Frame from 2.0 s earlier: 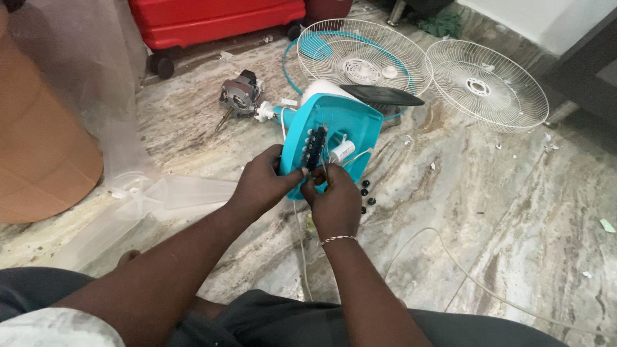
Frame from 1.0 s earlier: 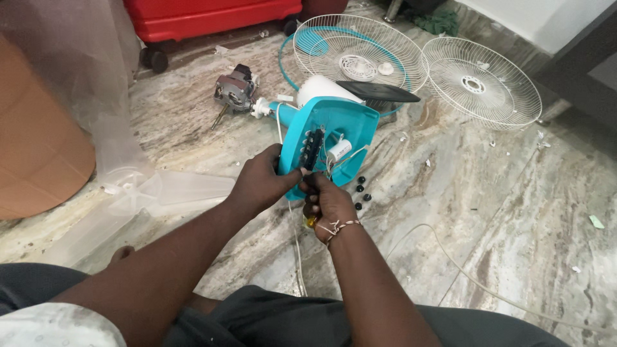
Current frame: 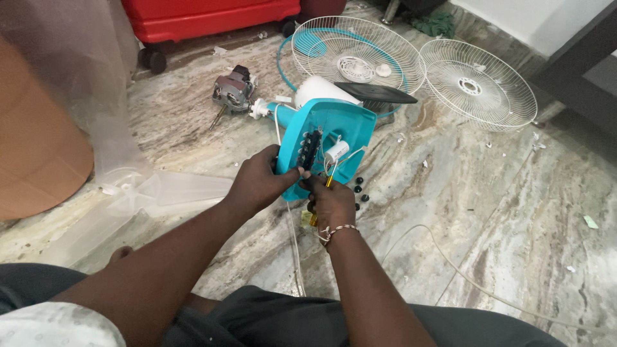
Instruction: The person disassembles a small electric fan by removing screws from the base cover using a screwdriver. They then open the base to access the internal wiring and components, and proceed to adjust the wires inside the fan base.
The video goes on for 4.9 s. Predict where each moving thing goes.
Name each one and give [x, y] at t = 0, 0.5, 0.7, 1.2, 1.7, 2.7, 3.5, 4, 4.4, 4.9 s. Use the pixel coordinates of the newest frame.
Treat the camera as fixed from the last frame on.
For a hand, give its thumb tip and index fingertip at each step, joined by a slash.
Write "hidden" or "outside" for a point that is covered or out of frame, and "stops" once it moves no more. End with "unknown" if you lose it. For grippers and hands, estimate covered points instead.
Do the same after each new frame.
yellow-handled screwdriver: [329, 182] [333, 180] [331, 178] [321, 176] [327, 175] [325, 178] [359, 192] [362, 197] [365, 191] [367, 152]
left hand: [302, 173]/[287, 161] [300, 175]/[284, 164] [299, 175]/[284, 163] [299, 174]/[284, 165] [300, 173]/[284, 163] [301, 173]/[285, 163] [302, 172]/[286, 161] [303, 173]/[287, 161] [304, 171]/[287, 162] [295, 124]/[266, 110]
right hand: [304, 171]/[305, 179] [303, 174]/[310, 175] [306, 176]/[313, 171] [304, 180]/[315, 168] [303, 178]/[315, 169] [306, 178]/[310, 176] [342, 203]/[348, 200] [345, 209]/[349, 205] [355, 195]/[353, 205] [364, 156]/[364, 141]

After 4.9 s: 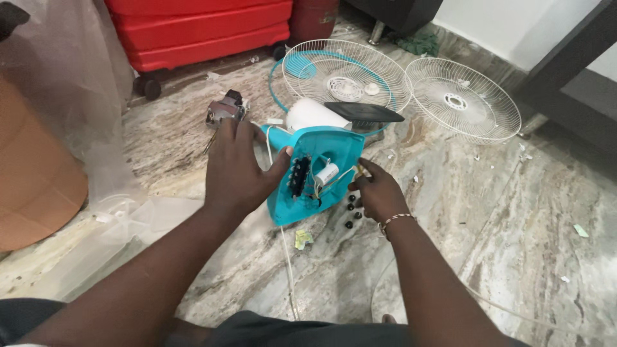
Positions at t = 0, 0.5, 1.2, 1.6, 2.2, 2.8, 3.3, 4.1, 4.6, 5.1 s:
yellow-handled screwdriver: [362, 173] [346, 171] [342, 173] [340, 173] [339, 173] [338, 177] [335, 172] [342, 190] [331, 172] [340, 194]
left hand: [289, 152]/[261, 140] [335, 151]/[333, 128] [314, 139]/[314, 137] [312, 141]/[311, 137] [310, 140]/[308, 136] [308, 135]/[307, 134] [305, 138]/[303, 137] stops
right hand: [359, 178]/[359, 163] [351, 177]/[344, 166] [346, 178]/[337, 169] [345, 177]/[336, 169] [336, 176]/[334, 165] [339, 176]/[330, 167] [335, 174]/[328, 162] [338, 174]/[330, 173] [332, 170]/[334, 176] [330, 175]/[320, 165]

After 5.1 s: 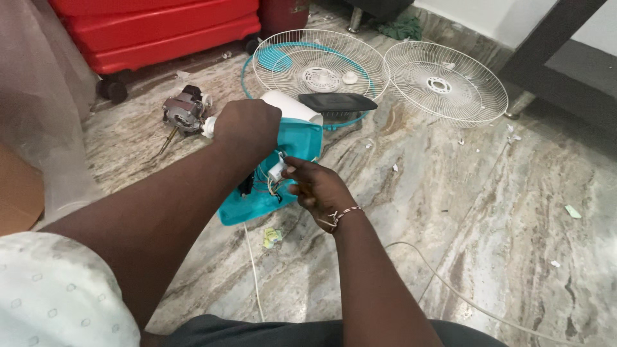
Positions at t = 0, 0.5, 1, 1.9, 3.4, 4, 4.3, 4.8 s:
yellow-handled screwdriver: [306, 190] [305, 188] [303, 185] [302, 184] [304, 187] [289, 161] [289, 156] [306, 190]
left hand: [263, 133]/[262, 131] [263, 133]/[261, 130] [272, 151]/[264, 129] stops

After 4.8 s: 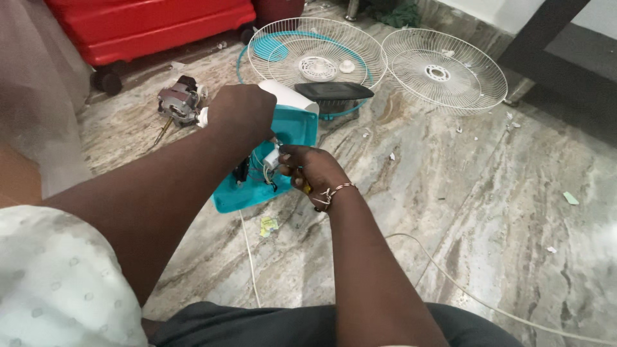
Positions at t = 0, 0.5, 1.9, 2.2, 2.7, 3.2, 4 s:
teal fan base: [267, 157] [266, 163] [252, 178] [248, 193] [265, 158] stops
yellow-handled screwdriver: [302, 179] [299, 177] hidden hidden [289, 157] [286, 147] [294, 142]
right hand: [287, 155]/[279, 151] [287, 156]/[283, 153] [315, 135]/[315, 134] [292, 153]/[294, 150] [285, 160]/[282, 144] [281, 149]/[284, 146] [281, 139]/[285, 143]

